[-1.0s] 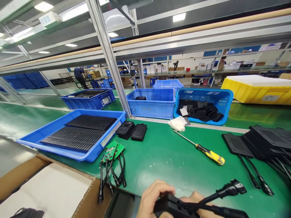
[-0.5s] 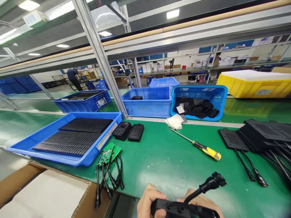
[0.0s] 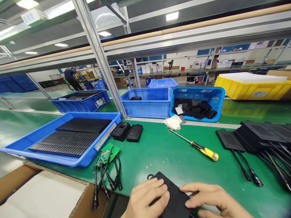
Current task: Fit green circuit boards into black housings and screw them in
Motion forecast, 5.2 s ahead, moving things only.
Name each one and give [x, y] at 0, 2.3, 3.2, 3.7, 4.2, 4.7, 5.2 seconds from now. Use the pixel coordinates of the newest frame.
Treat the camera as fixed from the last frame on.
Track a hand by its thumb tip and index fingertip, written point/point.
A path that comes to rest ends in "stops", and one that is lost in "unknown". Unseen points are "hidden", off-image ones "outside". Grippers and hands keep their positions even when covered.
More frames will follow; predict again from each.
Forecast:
assembled black housing with cables: [172, 197] hidden [230, 138] stops
green circuit board with cables: [104, 156] hidden [177, 169] [171, 183] [169, 186] stops
black housing shell: [121, 130] [121, 130] [162, 184] [170, 188] [167, 184] stops
left hand: [165, 199]/[172, 198] [138, 154]/[141, 143] [184, 196]/[186, 198] [169, 189]/[174, 170] [166, 191]/[173, 176] [170, 209]/[174, 176] [173, 206]/[173, 177]

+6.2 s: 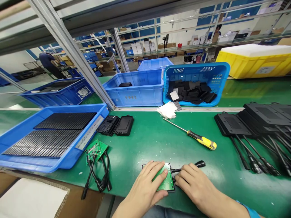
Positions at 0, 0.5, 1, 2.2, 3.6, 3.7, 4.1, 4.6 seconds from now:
green circuit board with cables: [162, 177] [162, 177] [161, 176] [158, 174] [155, 173] [153, 174] [153, 169] [151, 177]
black housing shell: [159, 179] [159, 178] [159, 175] [155, 174] [151, 177] [149, 177] [150, 172] [146, 182]
yellow and black screwdriver: [196, 137] [196, 137] [196, 137] [196, 137] [158, 156] [146, 161] [138, 184] [171, 187]
left hand: [168, 192]/[168, 173] [164, 186]/[168, 177] [170, 207]/[169, 177] [166, 199]/[167, 178] [167, 187]/[168, 180] [167, 187]/[169, 182] [173, 186]/[173, 174] [165, 215]/[156, 159]
right hand: [180, 182]/[176, 184] [174, 179]/[176, 182] [176, 178]/[174, 182] [167, 185]/[165, 175] [147, 155]/[146, 154] [142, 158]/[142, 158] [137, 183]/[137, 185] [164, 184]/[165, 188]

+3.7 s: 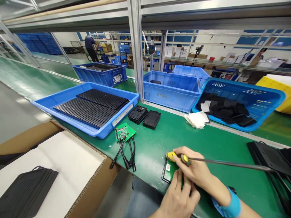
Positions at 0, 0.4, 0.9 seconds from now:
yellow and black screwdriver: [183, 158] [178, 175] [213, 191]
left hand: [192, 190]/[193, 187] [194, 193]/[196, 182] [193, 215]/[189, 160]
right hand: [178, 154]/[177, 154] [176, 174]/[174, 176] [203, 186]/[204, 189]

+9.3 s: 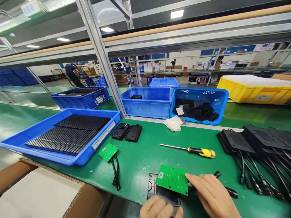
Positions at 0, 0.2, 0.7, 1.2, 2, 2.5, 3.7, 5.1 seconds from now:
green circuit board with cables: [173, 179] [172, 187] [168, 188] [168, 187] [167, 189] [168, 189] [168, 187] [165, 188]
left hand: [178, 208]/[181, 203] [177, 206]/[177, 175] [169, 199]/[173, 180] [172, 213]/[174, 181] [171, 211]/[173, 181] [172, 210]/[174, 181] [174, 199]/[175, 183] outside/[175, 190]
right hand: [197, 187]/[186, 176] [197, 198]/[188, 195] [185, 191]/[181, 192] [189, 195]/[183, 194] [181, 185]/[181, 190] [184, 185]/[182, 188] [182, 195]/[179, 195] [183, 192]/[180, 198]

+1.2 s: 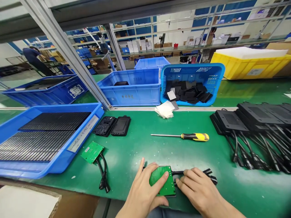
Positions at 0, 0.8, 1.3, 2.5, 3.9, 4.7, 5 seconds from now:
green circuit board with cables: [162, 180] [161, 181] [161, 181] [161, 180] [159, 181] [157, 182] [155, 182]
left hand: [167, 202]/[167, 174] [167, 201]/[167, 174] [167, 200]/[167, 173] [168, 191]/[169, 175] [167, 216]/[169, 182] outside/[167, 181] [168, 190]/[167, 183]
right hand: [184, 189]/[177, 185] [175, 175]/[175, 180] [178, 175]/[176, 177] [176, 186]/[173, 186] [177, 184]/[174, 188] [176, 172]/[169, 165] [182, 145]/[178, 137]

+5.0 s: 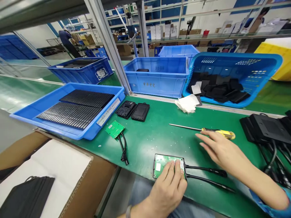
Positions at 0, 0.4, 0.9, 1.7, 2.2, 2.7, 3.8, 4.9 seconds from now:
yellow and black screwdriver: [211, 132] [212, 131] [207, 132] [207, 132] [207, 132] [206, 133] [149, 185] [193, 169]
green circuit board with cables: [169, 168] [169, 167] [172, 168] [171, 169] [170, 169] [168, 166] [164, 163] [167, 166]
black housing shell: [169, 169] [169, 168] [170, 170] [170, 171] [169, 170] [167, 168] [164, 164] [167, 168]
left hand: [182, 178]/[182, 172] [182, 177]/[181, 173] [181, 182]/[182, 171] [181, 194]/[179, 173] [183, 212]/[179, 172] [178, 176]/[179, 171] [177, 177]/[180, 169] [177, 180]/[180, 170]
right hand: [204, 141]/[199, 133] [212, 132]/[213, 131] [191, 176]/[185, 177] [181, 192]/[177, 165] [179, 181]/[177, 168] [205, 132]/[204, 134] [154, 173]/[153, 174] [186, 153]/[189, 157]

